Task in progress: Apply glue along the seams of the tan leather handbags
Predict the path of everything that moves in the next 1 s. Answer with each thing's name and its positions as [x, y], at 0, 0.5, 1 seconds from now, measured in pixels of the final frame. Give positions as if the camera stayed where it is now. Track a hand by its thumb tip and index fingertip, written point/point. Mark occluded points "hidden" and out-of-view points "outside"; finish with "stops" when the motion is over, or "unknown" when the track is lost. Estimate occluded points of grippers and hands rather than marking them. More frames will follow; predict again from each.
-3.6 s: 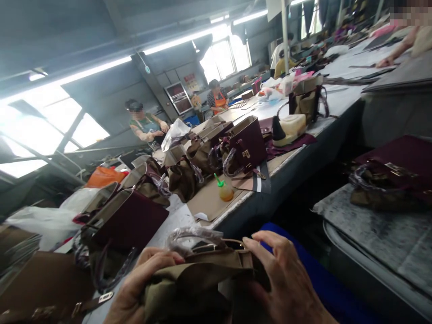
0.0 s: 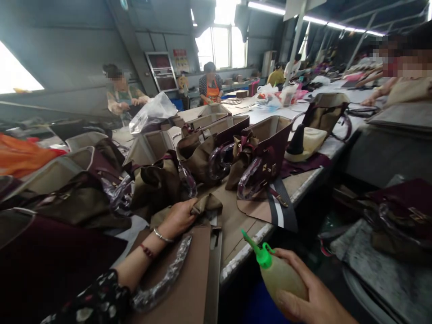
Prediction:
glue bottle with green nozzle: [281, 278] [265, 250] [256, 241]
right hand: [279, 290]/[271, 258] [263, 260]/[255, 236] [254, 241]/[242, 230]

